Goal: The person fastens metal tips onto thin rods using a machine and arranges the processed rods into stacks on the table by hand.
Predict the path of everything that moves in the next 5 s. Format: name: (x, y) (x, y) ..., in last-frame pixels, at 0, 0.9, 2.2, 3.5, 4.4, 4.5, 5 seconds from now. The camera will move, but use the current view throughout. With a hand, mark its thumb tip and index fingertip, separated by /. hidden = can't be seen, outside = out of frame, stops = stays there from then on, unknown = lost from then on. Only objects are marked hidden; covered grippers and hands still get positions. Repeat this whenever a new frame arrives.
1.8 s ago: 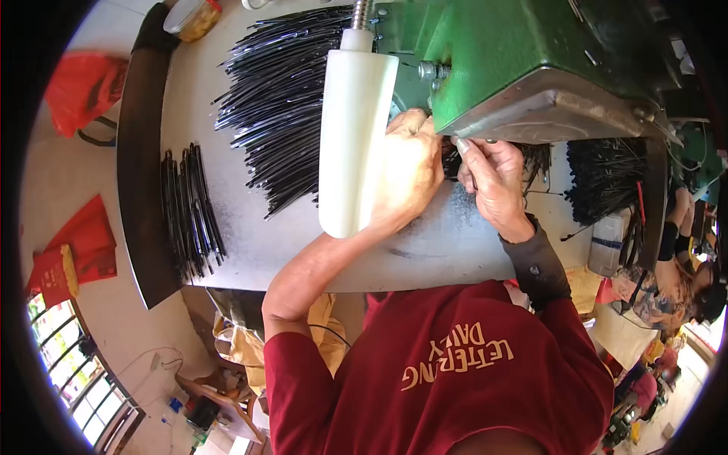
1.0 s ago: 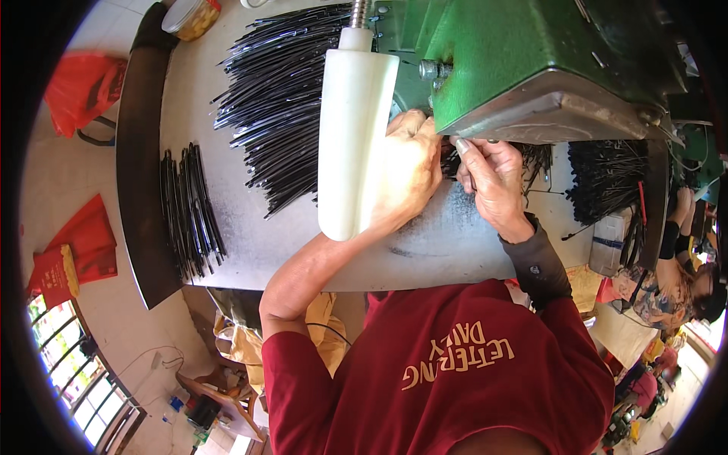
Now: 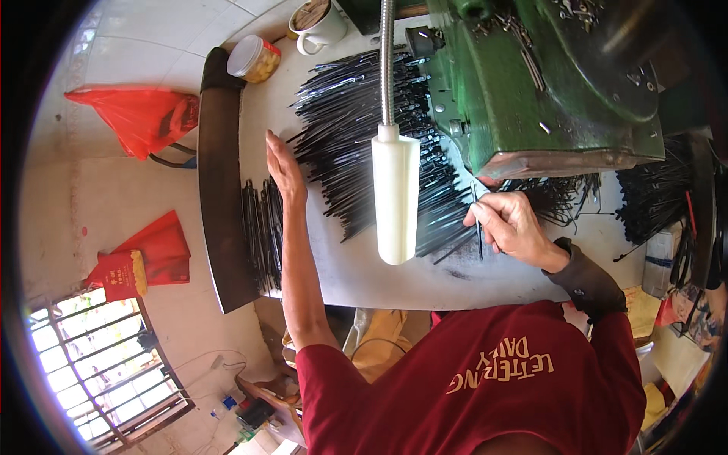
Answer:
short black rod with wire link: (479, 231) (456, 245) (478, 256) (514, 182) (513, 204) stops
left hand: (271, 136)/(274, 128) (405, 139)/(389, 125) (402, 144)/(401, 137) (469, 177)/(473, 165) (473, 181)/(477, 170) (474, 187)/(479, 174) (474, 178)/(478, 172)
right hand: (475, 205)/(473, 227) (456, 241)/(455, 248) (480, 250)/(474, 244) (507, 193)/(503, 191) (504, 192)/(495, 187) (506, 193)/(496, 187) (510, 186)/(501, 184)

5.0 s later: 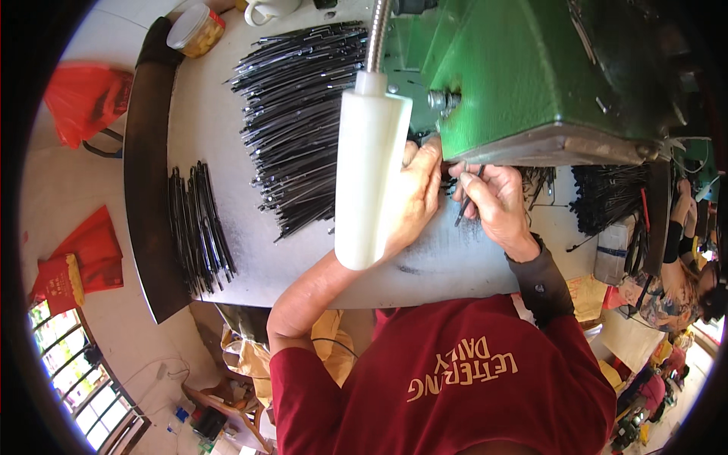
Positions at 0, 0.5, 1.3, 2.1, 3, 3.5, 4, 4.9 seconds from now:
short black rod with wire link: (468, 197) (466, 195) (463, 178) hidden hidden hidden (484, 187) (436, 236)
folding black metal rib: hidden hidden (449, 165) hidden (426, 139) (427, 136) (464, 169) (433, 219)
left hand: (423, 166)/(428, 161) (426, 171)/(426, 174) (417, 190)/(432, 163) (377, 169)/(390, 167) (399, 136)/(409, 137) (407, 129)/(414, 135) (404, 150)/(418, 149) (447, 169)/(449, 171)
right hand: (462, 176)/(451, 174) (464, 171)/(451, 171) (473, 163)/(458, 169) (532, 157)/(510, 146) (529, 146)/(510, 129) (522, 143)/(511, 142) (563, 220)/(557, 213) (462, 166)/(460, 172)

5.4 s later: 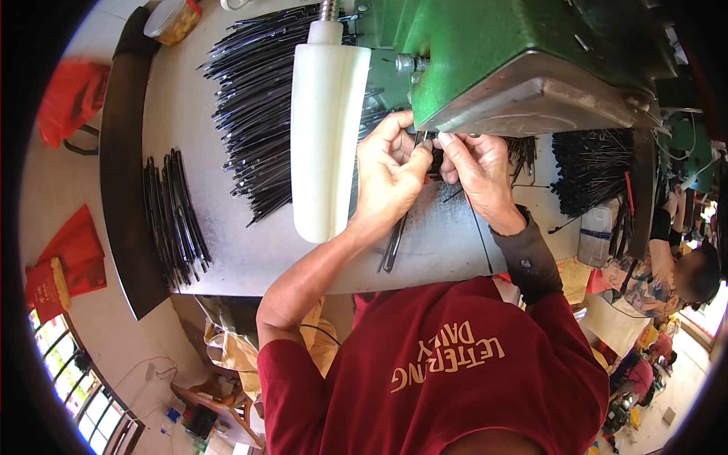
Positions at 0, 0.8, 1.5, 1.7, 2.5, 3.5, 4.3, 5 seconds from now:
folding black metal rib: (404, 210) (399, 211) (399, 210) (399, 210) (410, 212) (415, 206) (215, 206) (215, 206)
thin black tipped rod: (475, 221) (472, 208) (477, 204) (479, 204) (430, 232) (430, 222) hidden hidden
left hand: (427, 146)/(427, 125) (434, 137)/(434, 136) (427, 139)/(428, 129) (428, 140)/(429, 131) (442, 140)/(429, 118) (437, 130)/(439, 118) (329, 205)/(323, 185) (388, 192)/(391, 185)
right hand: (441, 137)/(434, 143) (449, 128)/(440, 135) (453, 129)/(444, 133) (453, 127)/(445, 136) (426, 180)/(418, 216) (429, 165)/(422, 204) (469, 188)/(463, 180) (443, 189)/(441, 182)

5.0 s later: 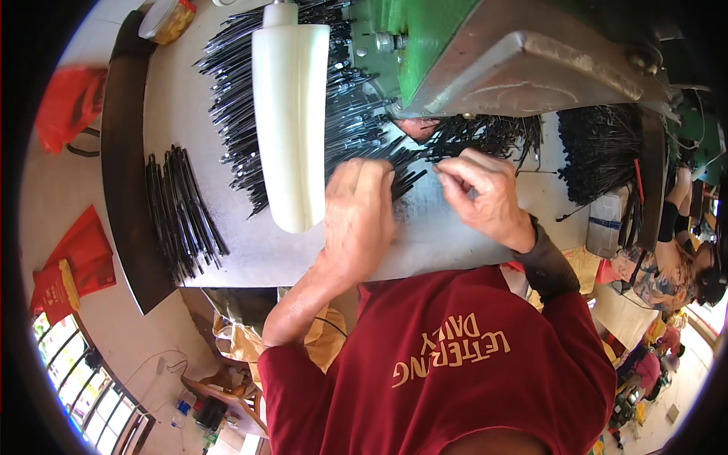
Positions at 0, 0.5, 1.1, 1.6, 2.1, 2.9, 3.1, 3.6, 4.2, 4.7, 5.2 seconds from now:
short black rod with wire link: hidden (408, 133) (420, 117) (430, 161) (437, 206) (446, 156) (446, 156) (452, 155) (452, 153) (432, 152) (403, 147)
folding black metal rib: hidden hidden hidden hidden hidden (406, 119) (409, 120) hidden hidden (399, 147) (370, 152)
left hand: (385, 179)/(388, 172) (391, 147)/(391, 142) (401, 145)/(407, 120) (421, 148)/(425, 133) (349, 119)/(347, 112) (392, 138)/(400, 114) (394, 138)/(403, 113) (401, 136)/(412, 121) (397, 146)/(407, 113) (387, 168)/(391, 181) (332, 188)/(343, 200)
right hand: (443, 175)/(441, 168) (433, 154)/(431, 147) (441, 128)/(433, 119) (435, 111)/(417, 123) (436, 212)/(435, 208) (432, 157)/(426, 145) (433, 154)/(426, 141) (441, 145)/(432, 133) (440, 141)/(432, 136) (445, 134)/(424, 144) (420, 126)/(388, 129)

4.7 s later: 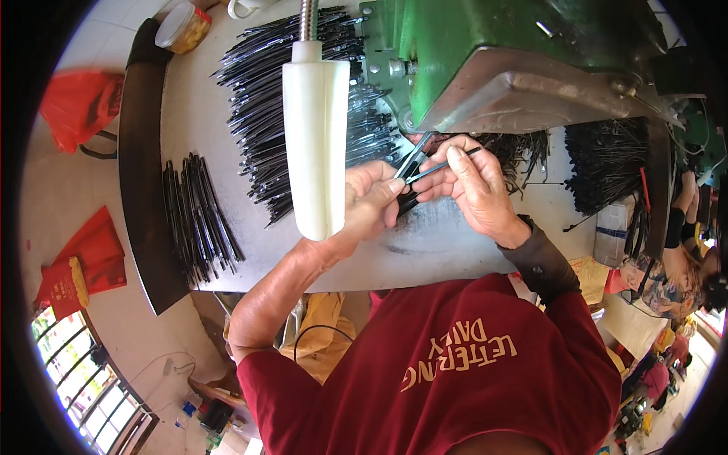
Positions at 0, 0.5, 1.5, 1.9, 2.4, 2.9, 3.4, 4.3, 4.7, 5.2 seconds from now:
short black rod with wire link: (441, 166) (414, 161) hidden hidden hidden (474, 202) (438, 238) (421, 216) (408, 233) (407, 235)
folding black metal rib: (409, 162) (383, 166) (405, 116) (404, 119) (432, 151) (454, 180) (434, 219) (425, 201) (413, 211) (416, 212)
left hand: (398, 182)/(402, 194) (346, 200)/(356, 212) (385, 117)/(397, 130) (386, 116)/(397, 133) (379, 112)/(389, 123) (389, 157)/(401, 152) (409, 169)/(418, 173) (435, 156)/(434, 146) (430, 155)/(427, 132) (435, 148)/(436, 128)
right hand: (454, 149)/(434, 158) (430, 141)/(400, 144) (507, 120)/(493, 114) (504, 121)/(490, 114) (503, 122)/(484, 123) (605, 187)/(607, 176) (543, 171)/(544, 163) (450, 144)/(445, 147) (443, 144)/(437, 145) (449, 138)/(439, 141)

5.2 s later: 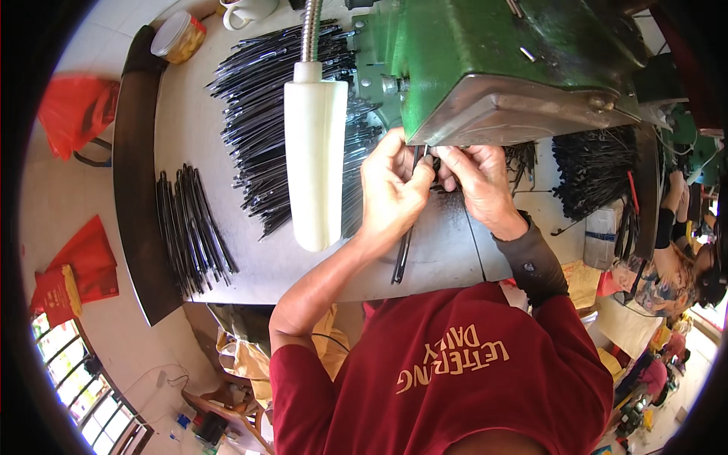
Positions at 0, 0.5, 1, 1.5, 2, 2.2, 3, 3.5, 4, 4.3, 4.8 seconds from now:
short black rod with wire link: (400, 245) (404, 241) (407, 237) (411, 233) (395, 235) (396, 242) (404, 245) hidden hidden hidden hidden
folding black metal rib: (408, 222) (406, 220) (404, 225) (421, 218) (417, 219) (421, 219) (421, 218) (294, 240) (218, 235) stops
thin black tipped rod: (473, 233) (464, 224) (489, 217) (441, 232) (444, 230) (443, 227) (438, 233) hidden hidden hidden hidden
left hand: (427, 159)/(428, 140) (427, 157)/(432, 143) (432, 154)/(432, 135) (438, 152)/(438, 153) (439, 154)/(438, 163) (440, 150)/(440, 158) (431, 153)/(431, 132) (287, 170)/(278, 156) (384, 247)/(382, 237) (387, 251)/(390, 243) (359, 215)/(357, 208)
right hand: (441, 150)/(431, 152) (444, 144)/(434, 145) (448, 137)/(444, 152) (434, 194)/(436, 222) (434, 199)/(434, 232) (434, 198)/(438, 232) (433, 182)/(423, 219) (471, 205)/(469, 198) (470, 187)/(472, 184) (470, 187)/(474, 182) (464, 188)/(464, 180)

